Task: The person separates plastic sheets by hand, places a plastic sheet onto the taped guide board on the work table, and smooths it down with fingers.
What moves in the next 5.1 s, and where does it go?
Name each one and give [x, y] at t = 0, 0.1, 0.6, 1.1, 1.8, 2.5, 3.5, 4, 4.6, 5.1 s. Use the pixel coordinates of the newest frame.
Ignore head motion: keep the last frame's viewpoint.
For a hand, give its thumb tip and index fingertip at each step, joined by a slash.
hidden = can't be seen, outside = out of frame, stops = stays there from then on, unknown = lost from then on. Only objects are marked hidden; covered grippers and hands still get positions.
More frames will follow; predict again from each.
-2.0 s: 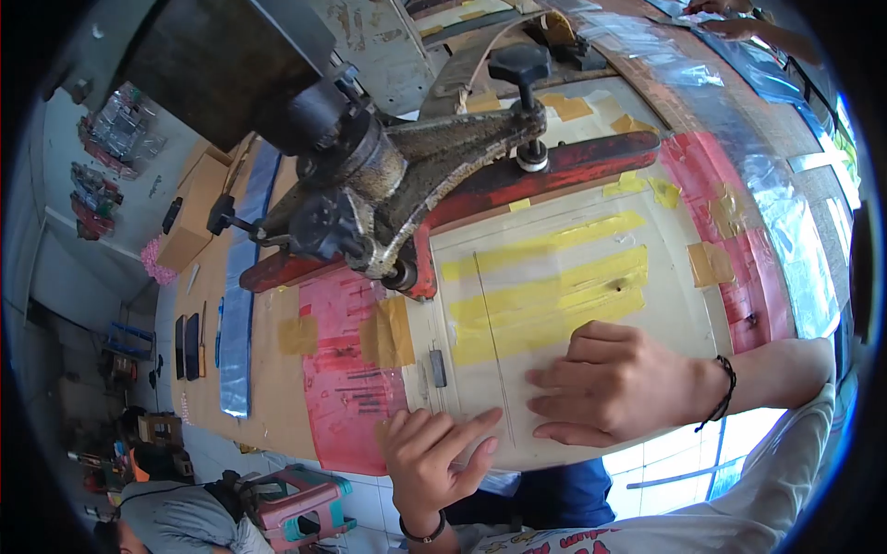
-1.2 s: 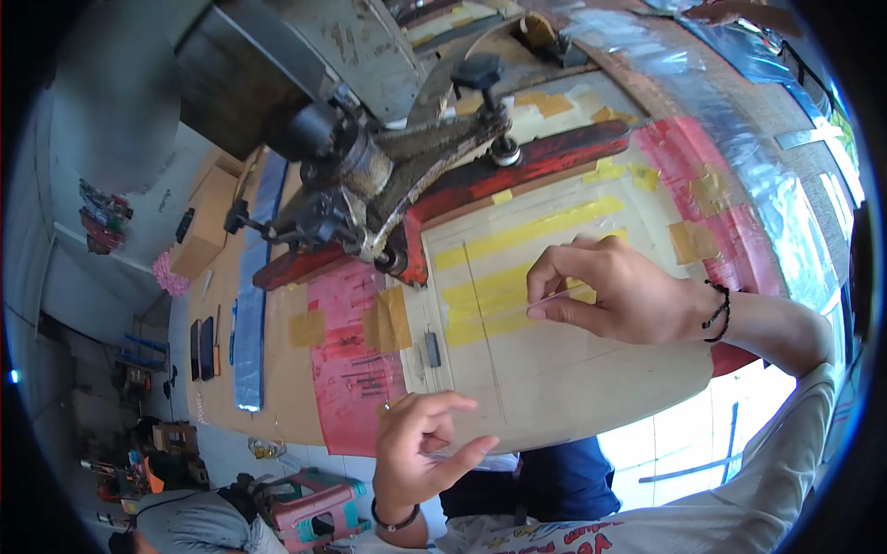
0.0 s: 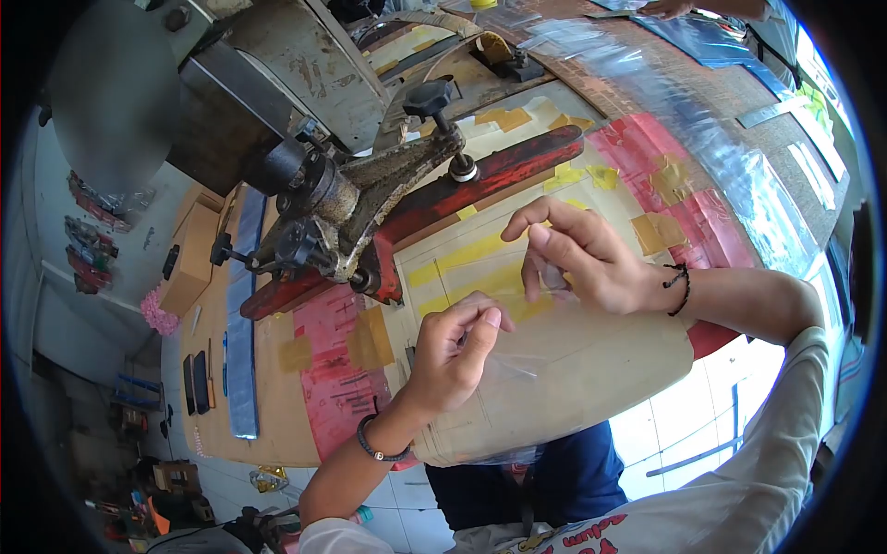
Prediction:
left hand: [496, 311]/[507, 332] [489, 314]/[501, 332] [463, 320]/[475, 331] [455, 321]/[477, 339] [473, 304]/[481, 305] [494, 316]/[485, 328] [489, 324]/[486, 341] [469, 321]/[470, 334] [455, 298]/[460, 317] [453, 308]/[458, 320]
right hand: [530, 229]/[505, 238] [546, 216]/[506, 236] [535, 317]/[537, 315] [531, 300]/[530, 319] [515, 304]/[514, 303] [518, 323]/[516, 314] [526, 316]/[522, 309] [538, 288]/[535, 281] [555, 261]/[562, 268] [521, 263]/[523, 228]

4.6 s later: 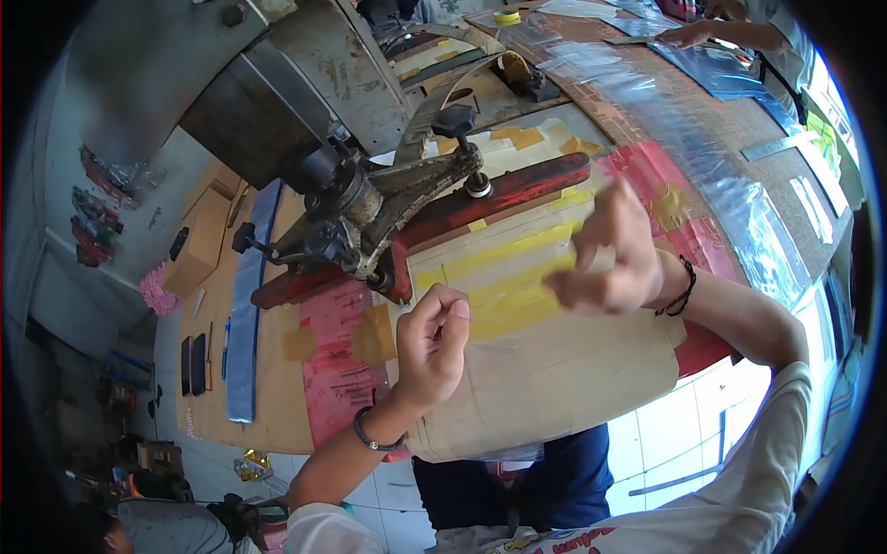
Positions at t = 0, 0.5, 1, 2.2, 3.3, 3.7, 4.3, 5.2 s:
long clear plastic sheet: [510, 353] [503, 355] [517, 341] [517, 352] outside outside outside [556, 508]
clear plastic strip: hidden hidden hidden hidden [246, 533] [244, 508] [309, 405] [317, 524]
left hand: [461, 301]/[464, 319] [459, 310]/[462, 322] [469, 311]/[469, 327] [496, 312]/[499, 326] unknown
right hand: [554, 274]/[560, 281] [524, 274]/[528, 243] [547, 243]/[555, 239] [528, 235]/[513, 228] [490, 503]/[486, 497] [511, 475]/[507, 475] [658, 450]/[664, 447] [681, 407]/[681, 380]

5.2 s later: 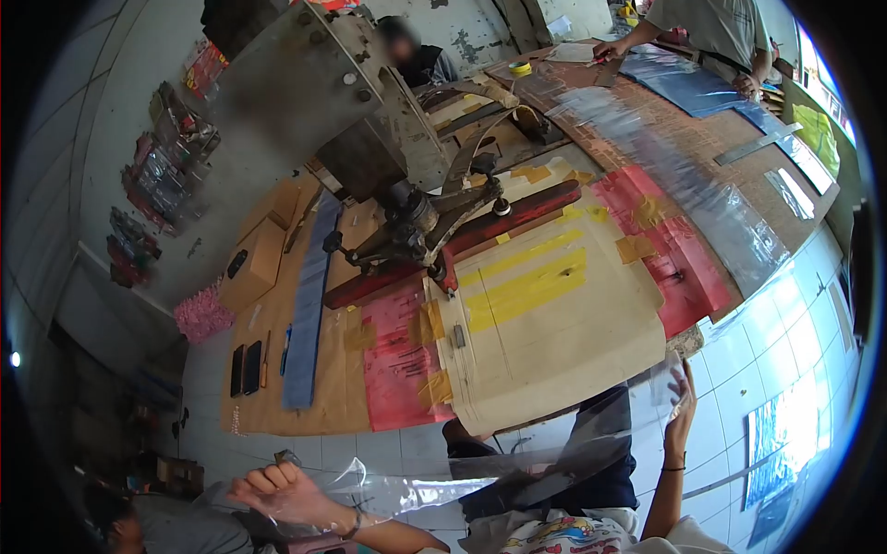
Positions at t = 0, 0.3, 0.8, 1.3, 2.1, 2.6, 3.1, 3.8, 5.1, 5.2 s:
long clear plastic sheet: [575, 450] [588, 446] [664, 436] [597, 349] [549, 429] [532, 436] [523, 435] [653, 334] [486, 368] [483, 357]
clear plastic strip: [360, 496] [372, 488] hidden hidden hidden [295, 218] stops
left hand: [230, 495]/[252, 489] [276, 479]/[306, 471] [235, 493]/[263, 498] [506, 449]/[524, 410] [513, 392]/[519, 371] [507, 409]/[514, 402] [507, 403]/[514, 412] [592, 459]/[593, 453] [507, 351]/[475, 313] [504, 348]/[472, 310]
right hand: [685, 382]/[684, 363] [722, 391]/[713, 364] unknown

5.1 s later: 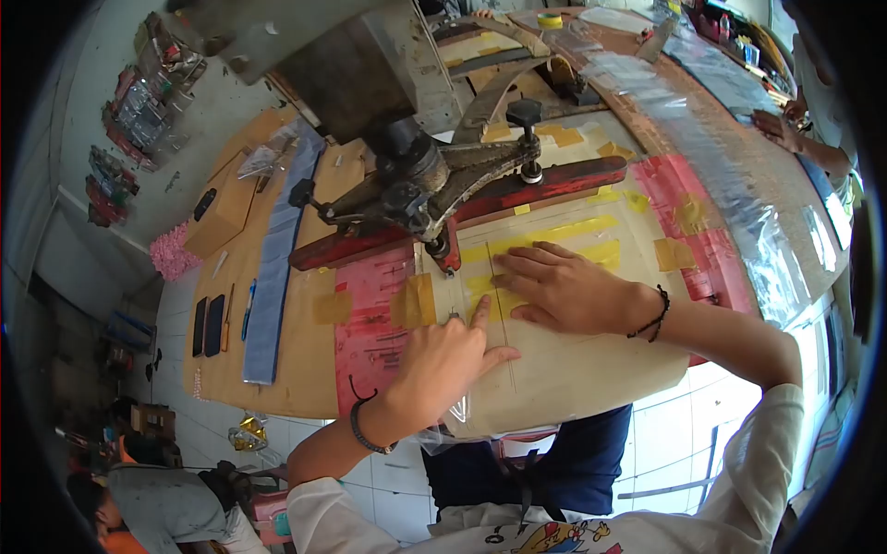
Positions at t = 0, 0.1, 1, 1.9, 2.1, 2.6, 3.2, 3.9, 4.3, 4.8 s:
long clear plastic sheet: [485, 374] [483, 360] [502, 333] [502, 328] [499, 339] [500, 342] [497, 347] [480, 347] [466, 350] [450, 373]
left hand: [514, 357]/[478, 301] [510, 353]/[475, 296] [501, 367]/[473, 290] [506, 344]/[473, 273] [500, 338]/[469, 272] [496, 321]/[465, 266] [504, 319]/[458, 269] [460, 361]/[448, 294] [477, 362]/[451, 288] [438, 415]/[420, 402]
right hand: [520, 309]/[501, 277] [517, 308]/[498, 268] [512, 293]/[504, 244] [506, 291]/[499, 245] [504, 287]/[502, 241] [506, 284]/[505, 255] [517, 284]/[512, 266] [511, 287]/[507, 268] [516, 303]/[503, 279] [520, 308]/[502, 281]

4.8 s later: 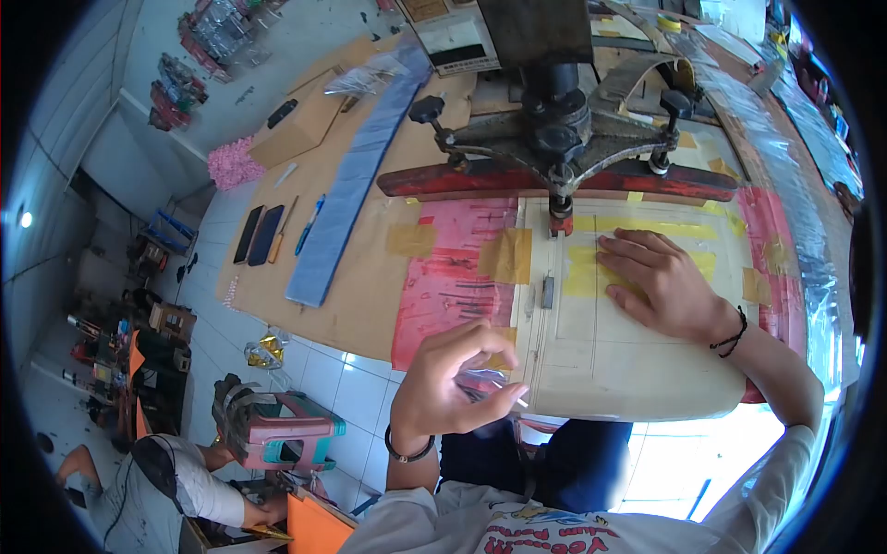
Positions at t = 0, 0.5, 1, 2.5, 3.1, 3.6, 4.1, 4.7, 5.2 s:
long clear plastic sheet: [541, 339] [583, 340] [586, 321] [583, 319] [582, 319] [587, 322] [583, 324] [570, 343] [582, 343]
left hand: [523, 384]/[508, 364] [582, 304]/[596, 307] [589, 296]/[576, 245] [583, 288]/[563, 237] [583, 283]/[557, 235] [582, 287]/[562, 236] [574, 301]/[554, 243] [556, 324]/[554, 269] [555, 320]/[561, 290]
right hand: [619, 291]/[609, 258] [622, 291]/[613, 260] [618, 291]/[616, 245] [611, 246]/[618, 208] [611, 255]/[618, 219] [624, 285]/[625, 255] [625, 284]/[624, 253] [622, 295]/[612, 262] [619, 298]/[609, 265]

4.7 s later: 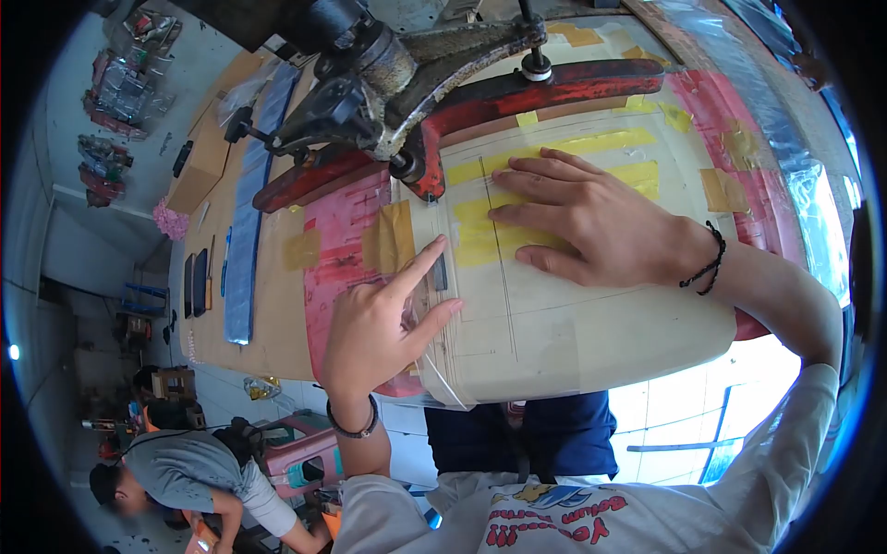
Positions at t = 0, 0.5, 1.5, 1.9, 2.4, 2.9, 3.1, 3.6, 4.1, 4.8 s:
long clear plastic sheet: [478, 325] [493, 321] [495, 373] [502, 368] [499, 363] [502, 360] [500, 356] [500, 352] [503, 353] [505, 370]
left hand: [457, 306]/[438, 241] [453, 302]/[452, 263] [476, 410]/[457, 363] [482, 409]/[467, 364] [480, 399]/[466, 359] [475, 395]/[462, 361] [470, 392]/[460, 360] [465, 389]/[456, 359] [465, 392]/[456, 363] [475, 417]/[477, 396]
right hand: [531, 250]/[507, 211] [528, 254]/[505, 217] [539, 314]/[574, 281] [538, 321]/[508, 283] [537, 314]/[495, 281] [532, 313]/[492, 275] [526, 277]/[495, 227] [524, 272]/[494, 218] [524, 268]/[494, 218] [531, 296]/[532, 271]

